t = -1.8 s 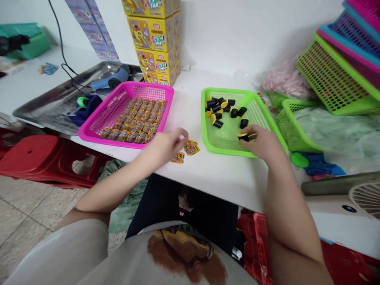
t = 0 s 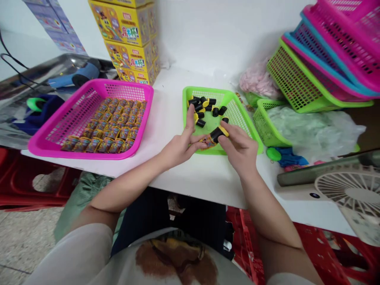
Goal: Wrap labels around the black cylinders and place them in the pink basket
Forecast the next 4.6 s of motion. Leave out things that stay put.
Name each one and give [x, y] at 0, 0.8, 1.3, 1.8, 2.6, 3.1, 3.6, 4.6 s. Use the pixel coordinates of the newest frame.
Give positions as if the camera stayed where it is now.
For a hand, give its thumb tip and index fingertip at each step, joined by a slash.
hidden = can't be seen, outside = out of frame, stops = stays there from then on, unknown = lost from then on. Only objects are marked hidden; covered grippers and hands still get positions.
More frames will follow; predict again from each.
black cylinder with yellow cap: [218, 134] [203, 141] [202, 140] [196, 152] [193, 157] [173, 148] [98, 126] hidden
black cylinder with yellow cap: [225, 121] [225, 121] [225, 121] [225, 121] [225, 121] [225, 121] [225, 121] [200, 130]
yellow printed label sleeve: hidden [197, 142] [197, 142] [193, 155] [190, 159] [167, 150] [97, 127] hidden
right hand: [219, 137]/[214, 123] [205, 147]/[206, 137] [200, 157]/[204, 137] [192, 165]/[193, 151] [194, 168]/[189, 164] [200, 154]/[209, 143] unknown

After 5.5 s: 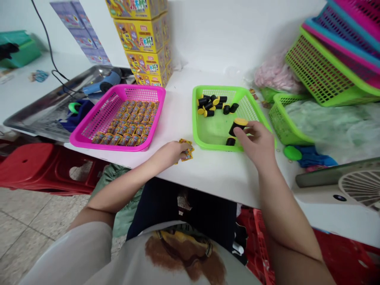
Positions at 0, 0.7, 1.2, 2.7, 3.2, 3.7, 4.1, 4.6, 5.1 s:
black cylinder with yellow cap: [238, 127] [248, 127] [252, 121] [229, 129] [222, 133] [217, 134] [208, 132] [200, 143] [204, 143]
yellow printed label sleeve: [185, 148] [181, 147] [211, 123] [215, 140] [210, 144] [211, 145] [207, 144] [201, 155] [208, 153]
left hand: [184, 154]/[190, 150] [181, 145]/[183, 144] [211, 126]/[209, 117] [210, 140]/[204, 109] [216, 153]/[208, 115] [215, 154]/[219, 131] [219, 151]/[210, 118] [221, 165]/[224, 140] [221, 161]/[217, 134]
right hand: [233, 129]/[238, 129] [242, 128]/[253, 114] [251, 123]/[252, 111] [229, 138]/[229, 131] [220, 148]/[224, 135] [217, 149]/[222, 143] [206, 155]/[212, 136] [201, 164]/[204, 152] [204, 159]/[204, 152]

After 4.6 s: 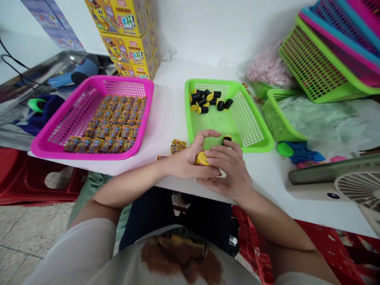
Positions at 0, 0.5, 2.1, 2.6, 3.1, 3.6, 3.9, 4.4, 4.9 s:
black cylinder with yellow cap: [227, 141] [227, 141] [232, 123] [238, 120] [245, 122] [226, 132] [221, 135] [218, 140] [213, 146]
yellow printed label sleeve: hidden hidden hidden [178, 148] [215, 134] [210, 134] [205, 141] [200, 143] [202, 148]
left hand: [223, 175]/[223, 143] [220, 167]/[215, 136] [176, 156]/[178, 147] [175, 151]/[178, 145] [206, 138]/[215, 125] [203, 140]/[207, 125] [213, 152]/[196, 122] [211, 154]/[196, 133] [213, 160]/[209, 145]
right hand: [199, 171]/[203, 159] [201, 164]/[202, 159] [232, 129]/[228, 116] [235, 125]/[235, 117] [257, 123]/[257, 126] [233, 133]/[240, 139] [228, 133]/[236, 142] [217, 146]/[233, 149] [205, 155]/[216, 138]

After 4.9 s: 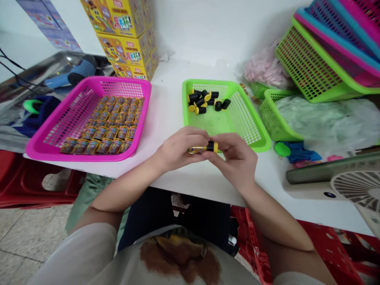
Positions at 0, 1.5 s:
black cylinder with yellow cap: [210, 146] [197, 152]
left hand: [209, 160]/[206, 145] [210, 164]/[216, 127]
right hand: [202, 156]/[212, 138] [187, 162]/[194, 153]

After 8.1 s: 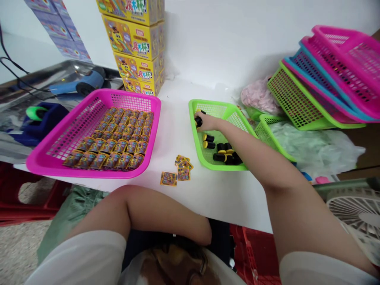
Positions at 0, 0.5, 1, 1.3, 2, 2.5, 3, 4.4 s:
black cylinder with yellow cap: hidden hidden hidden hidden [204, 143] [244, 142] [248, 146] [227, 160]
yellow printed label sleeve: hidden hidden hidden hidden [181, 165] [180, 163] [231, 145] [216, 159]
right hand: [197, 134]/[193, 120] [195, 120]/[197, 116] [193, 141]/[192, 133] [202, 146]/[196, 137] [206, 149]/[196, 145] [239, 151]/[241, 138] [248, 152]/[253, 142] [227, 166]/[227, 153]

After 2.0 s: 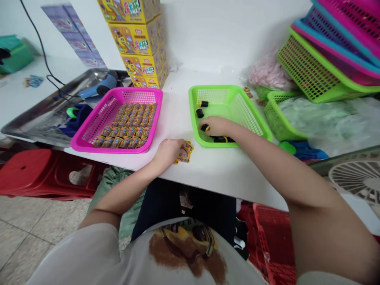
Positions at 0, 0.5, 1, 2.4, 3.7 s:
black cylinder with yellow cap: [205, 127] [240, 119] [241, 121] [219, 135] [207, 147]
yellow printed label sleeve: [184, 148] [181, 145] [222, 121] [209, 136] [205, 150]
left hand: [182, 150]/[184, 148] [181, 143]/[187, 142] [216, 122]/[224, 114] [215, 142]/[215, 128] [219, 157]/[216, 127]
right hand: [208, 133]/[199, 130] [235, 128]/[237, 115] [239, 127]/[246, 116] [219, 141]/[220, 129] [204, 156]/[200, 150]

